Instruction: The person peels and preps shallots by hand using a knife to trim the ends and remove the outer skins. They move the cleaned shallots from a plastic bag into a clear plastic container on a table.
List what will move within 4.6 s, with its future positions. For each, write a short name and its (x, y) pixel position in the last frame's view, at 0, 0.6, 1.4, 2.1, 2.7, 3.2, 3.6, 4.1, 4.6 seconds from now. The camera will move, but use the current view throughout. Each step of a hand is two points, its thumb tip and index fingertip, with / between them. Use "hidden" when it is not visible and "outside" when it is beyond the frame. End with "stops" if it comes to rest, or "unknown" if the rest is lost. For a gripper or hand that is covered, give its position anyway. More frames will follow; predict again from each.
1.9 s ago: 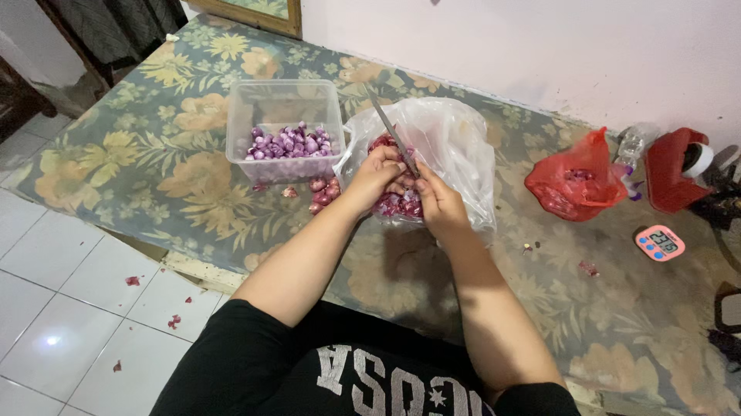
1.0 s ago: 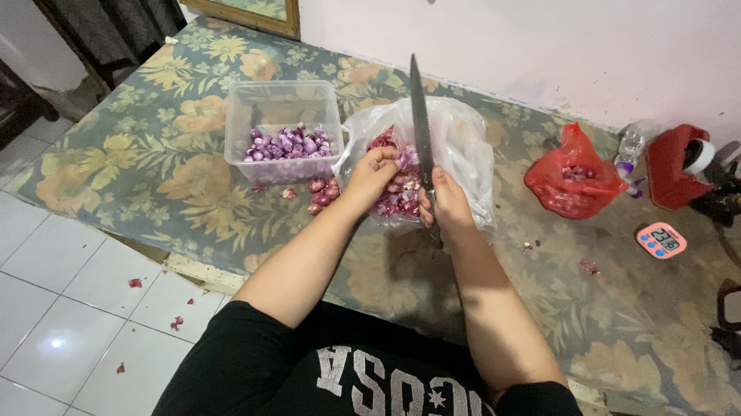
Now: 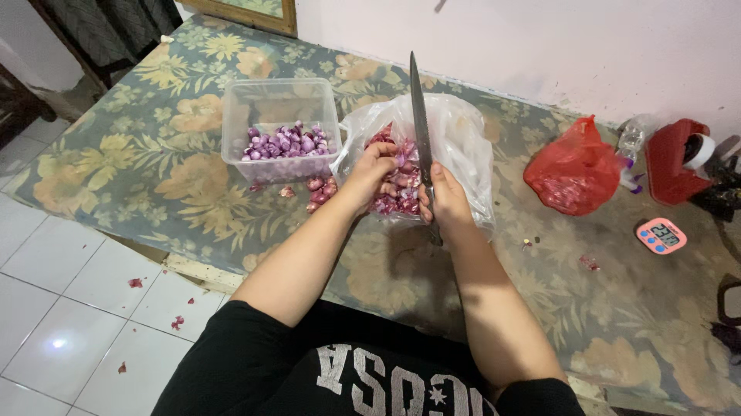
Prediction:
long kitchen knife: (424, 150) (429, 147) (434, 146) (435, 145) (425, 146) (409, 157) (398, 153) (400, 157) (421, 147)
small purple shallot: (397, 157) (404, 165) (404, 168) (398, 159) (382, 146) (379, 143) (398, 160) (400, 168) (401, 151)
left hand: (396, 160)/(396, 149) (402, 166)/(407, 159) (404, 168)/(402, 161) (398, 165)/(401, 150) (381, 151)/(380, 143) (379, 145)/(379, 137) (397, 166)/(404, 154) (398, 168)/(401, 164) (393, 159)/(399, 145)
right hand: (438, 165)/(418, 169) (444, 162)/(428, 175) (445, 160)/(429, 171) (446, 162)/(429, 159) (439, 163)/(421, 161) (422, 173)/(411, 171) (412, 179)/(414, 156) (414, 180)/(414, 162) (432, 170)/(423, 161)

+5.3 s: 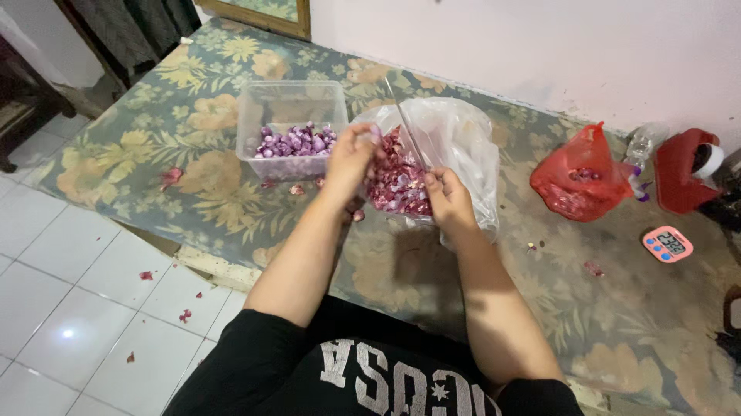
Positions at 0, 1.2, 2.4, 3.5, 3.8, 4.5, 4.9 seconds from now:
long kitchen knife: (419, 155) (422, 153) (418, 149) (426, 152) (439, 149) (428, 160) (440, 154)
small purple shallot: (375, 132) (400, 154) (416, 169) (417, 178) (415, 176) (329, 134) hidden
left hand: (376, 139)/(376, 129) (402, 155)/(405, 162) (413, 177)/(409, 171) (417, 177)/(417, 170) (412, 182)/(417, 159) (338, 128)/(333, 112) (328, 143)/(321, 128)
right hand: (428, 178)/(424, 175) (435, 179)/(426, 167) (429, 178)/(424, 167) (440, 170)/(424, 181) (453, 166)/(436, 172) (442, 172)/(427, 181) (451, 165)/(438, 176)

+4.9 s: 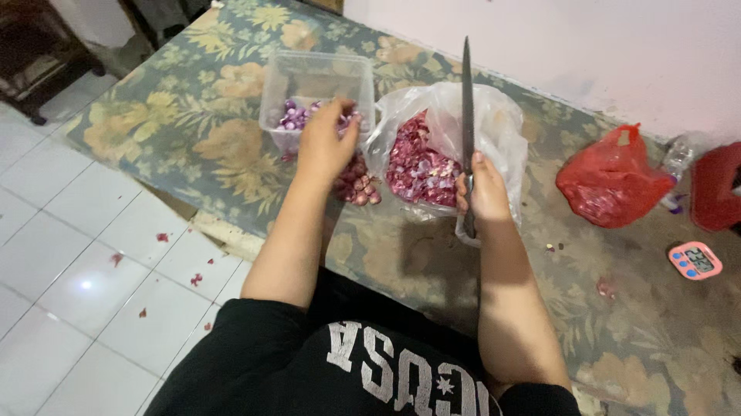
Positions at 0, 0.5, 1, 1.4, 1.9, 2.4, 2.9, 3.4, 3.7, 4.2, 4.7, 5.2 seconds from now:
long kitchen knife: (469, 141) (468, 145) (468, 149) (451, 148) (427, 142) (431, 136) (455, 140) (451, 143) (460, 139) (444, 140) (439, 135) (447, 138)
small purple shallot: hidden hidden (375, 160) (423, 153) (423, 150) (430, 156) (438, 155) (438, 156) (435, 158) (426, 147) (431, 152) (438, 161)
left hand: (354, 120)/(349, 105) (351, 177)/(349, 174) (376, 168)/(377, 159) (428, 157)/(428, 144) (422, 154)/(422, 150) (430, 159)/(426, 155) (429, 154)/(435, 153) (439, 167)/(440, 147) (437, 165)/(435, 151) (425, 150)/(427, 137) (429, 154)/(433, 147) (435, 164)/(438, 152)
right hand: (480, 154)/(464, 164) (477, 158)/(462, 160) (478, 160)/(462, 159) (464, 165)/(448, 159) (445, 173)/(442, 154) (444, 169)/(445, 152) (471, 152)/(456, 188) (465, 157)/(448, 164) (473, 156)/(457, 164) (456, 162)/(450, 145) (450, 169)/(443, 152) (459, 163)/(446, 155)

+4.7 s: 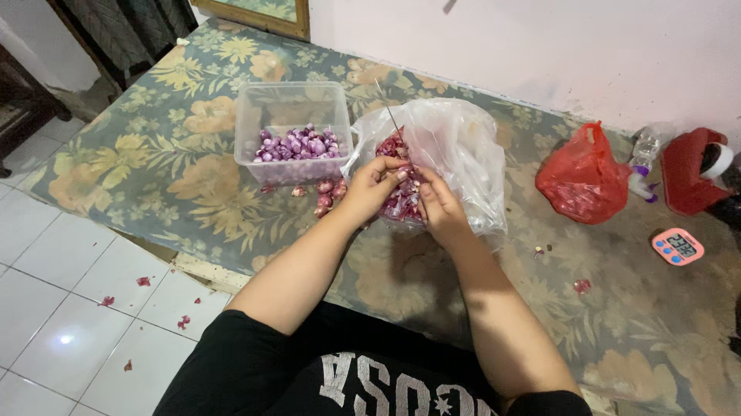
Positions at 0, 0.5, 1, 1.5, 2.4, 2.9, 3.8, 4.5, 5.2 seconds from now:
long kitchen knife: (409, 156) (417, 158) (427, 158) (431, 158) (395, 164) (400, 166) (399, 167) (419, 155) (396, 164)
right hand: (424, 188)/(415, 172) (431, 183)/(419, 175) (441, 174)/(426, 182) (443, 176)/(432, 178) (416, 192)/(411, 171) (416, 192)/(417, 173) (417, 191)/(414, 178) (431, 180)/(416, 172) (415, 192)/(414, 173)

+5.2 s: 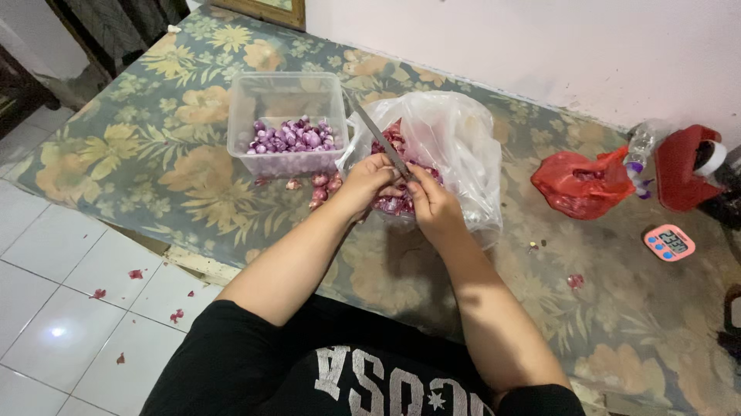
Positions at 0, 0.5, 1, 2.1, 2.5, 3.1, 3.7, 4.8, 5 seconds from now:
long kitchen knife: (395, 157) (404, 150) (394, 153) (418, 151) (456, 147) (482, 153) (466, 150) (402, 148) (401, 150)
small purple shallot: (398, 172) (404, 165) (399, 170) (405, 170) (426, 202) (464, 260) (456, 256) (407, 164) (409, 168)
left hand: (396, 170)/(401, 167) (396, 168)/(405, 158) (395, 174)/(398, 162) (393, 167)/(402, 157) (396, 178)/(398, 160) (433, 212)/(436, 196) (456, 259)/(452, 251) (406, 167)/(407, 154) (406, 169)/(406, 160)
right hand: (413, 185)/(413, 166) (420, 178)/(415, 158) (415, 183)/(411, 167) (431, 174)/(417, 168) (453, 175)/(446, 176) (470, 167)/(472, 178) (461, 172)/(454, 174) (424, 179)/(419, 162) (422, 179)/(418, 159)

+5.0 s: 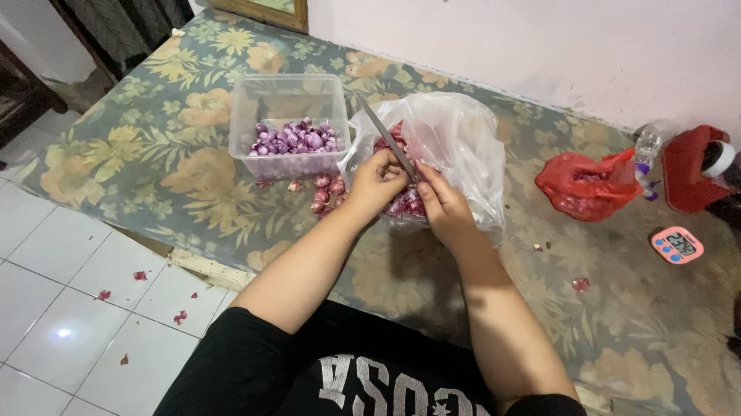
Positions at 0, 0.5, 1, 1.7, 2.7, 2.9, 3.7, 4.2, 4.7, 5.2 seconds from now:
long kitchen knife: (401, 156) (419, 157) (418, 155) (416, 154) (436, 149) (428, 156) (429, 164) (430, 165) (422, 160) (422, 156)
small purple shallot: (409, 174) (411, 173) (411, 173) (408, 167) (401, 169) (381, 155) hidden hidden hidden hidden
reddish unpeeled shallot: hidden hidden hidden hidden hidden hidden (329, 194) (339, 194) (416, 168) (421, 170)
left hand: (406, 174)/(406, 165) (407, 175)/(406, 166) (409, 175)/(405, 164) (406, 171)/(406, 154) (401, 175)/(399, 149) (384, 160)/(378, 136) (329, 203)/(328, 195) (339, 200)/(334, 189) (411, 166)/(417, 157) (417, 170)/(424, 167)
right hand: (421, 186)/(418, 165) (436, 176)/(421, 168) (434, 173)/(415, 173) (432, 176)/(416, 167) (450, 169)/(434, 164) (440, 172)/(429, 186) (441, 179)/(430, 177) (441, 179)/(431, 178) (438, 183)/(427, 167) (437, 184)/(428, 169)

